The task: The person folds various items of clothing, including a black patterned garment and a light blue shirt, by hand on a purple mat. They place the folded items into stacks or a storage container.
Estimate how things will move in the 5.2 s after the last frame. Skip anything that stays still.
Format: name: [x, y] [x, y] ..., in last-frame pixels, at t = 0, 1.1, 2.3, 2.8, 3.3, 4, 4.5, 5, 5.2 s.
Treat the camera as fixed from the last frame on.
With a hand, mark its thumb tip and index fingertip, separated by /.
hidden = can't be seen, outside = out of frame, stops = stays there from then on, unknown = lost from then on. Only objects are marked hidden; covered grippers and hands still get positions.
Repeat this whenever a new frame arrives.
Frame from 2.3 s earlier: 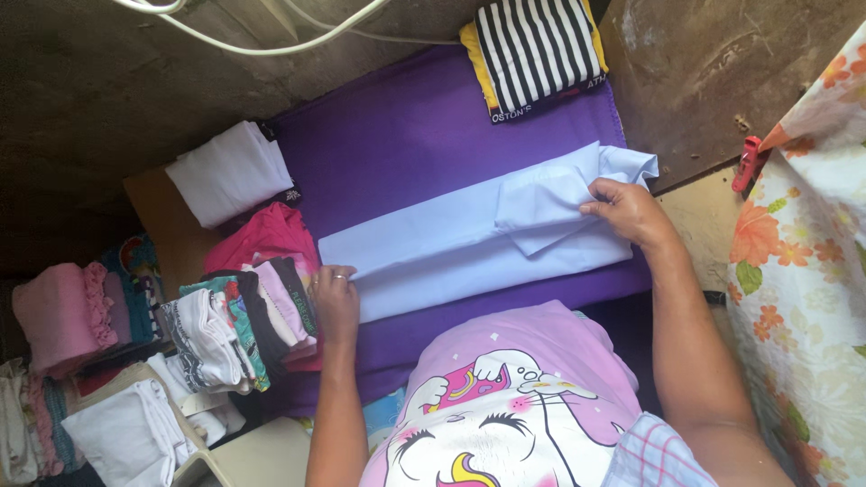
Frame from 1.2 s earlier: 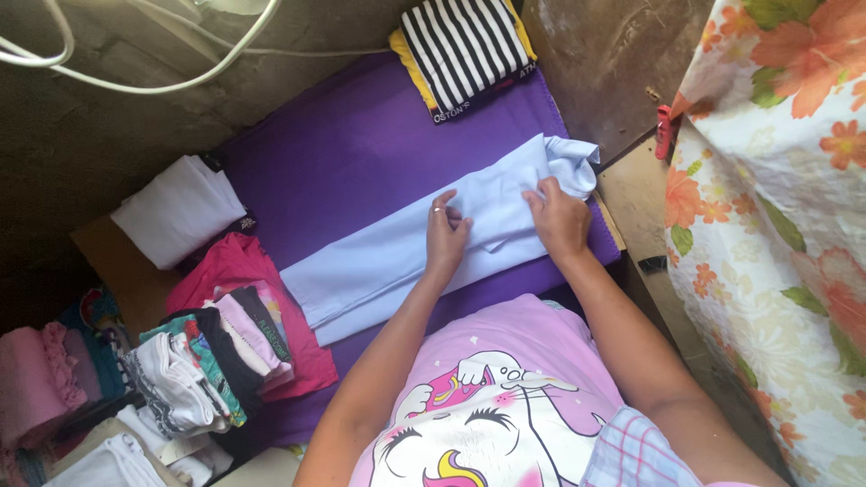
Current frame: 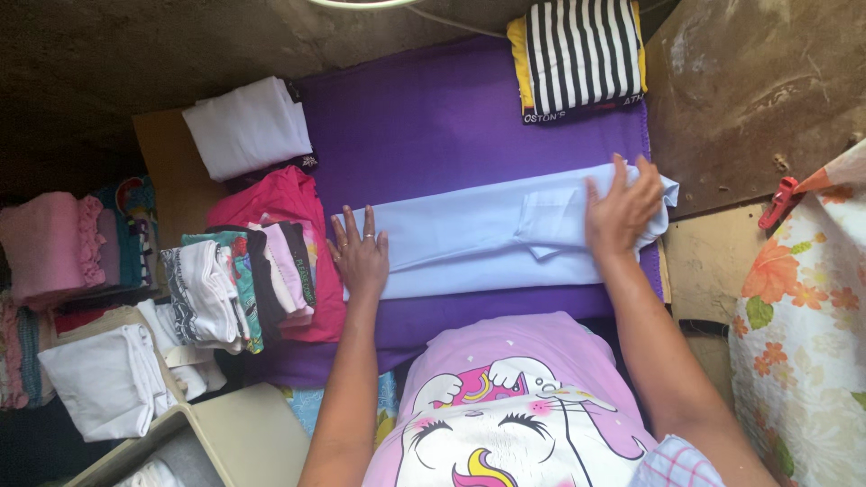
light blue shirt: [498, 235] [500, 231] [577, 218] [562, 217] [556, 216] [571, 217] [554, 240] [583, 241] [583, 243]
left hand: [385, 234]/[369, 206] [368, 245]/[323, 224] [541, 207]/[546, 182] [470, 205]/[460, 176] [469, 207]/[455, 176] [488, 202]/[481, 181] [514, 211]/[516, 231] [550, 202]/[539, 192] [551, 201]/[535, 193]
right hand: [581, 181]/[613, 158] [477, 267]/[495, 215] [588, 201]/[578, 185] [508, 226]/[525, 188] [519, 219]/[548, 181] [528, 263]/[534, 230] [546, 274]/[536, 254] [586, 261]/[599, 250] [594, 261]/[649, 242]

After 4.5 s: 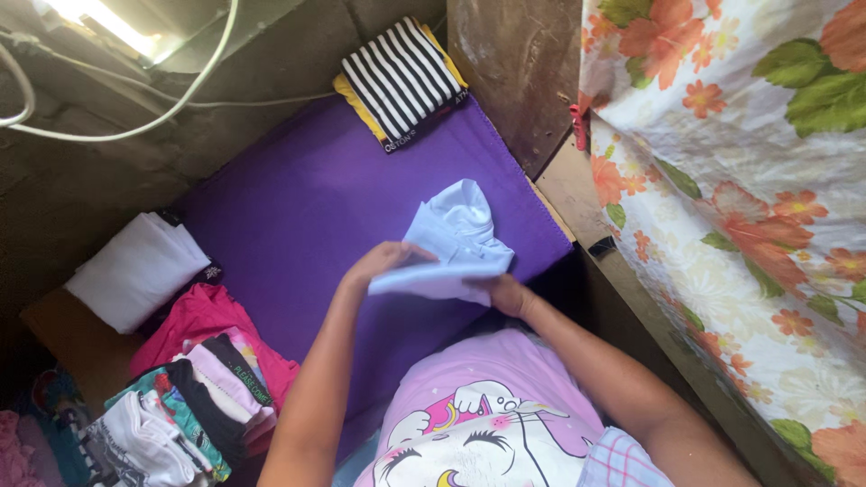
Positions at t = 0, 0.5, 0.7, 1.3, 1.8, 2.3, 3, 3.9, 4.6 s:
light blue shirt: [447, 252] [475, 238] [468, 242] [463, 248] [444, 257] [395, 283] [77, 330] [128, 322] [129, 330]
left hand: [409, 243]/[424, 257] [442, 219]/[432, 215] [441, 218]/[429, 217] [433, 264]/[421, 262] [447, 263]/[448, 247] [390, 286]/[387, 272] [105, 355]/[109, 342] [153, 296]/[116, 315] [246, 299]/[217, 294]
right hand: [467, 280]/[454, 267] [496, 251]/[504, 236] [494, 249]/[523, 213] [454, 231]/[465, 193] [444, 236]/[451, 204] [422, 205]/[409, 227] [393, 264]/[385, 235] [388, 256]/[382, 229] [386, 250]/[379, 224]

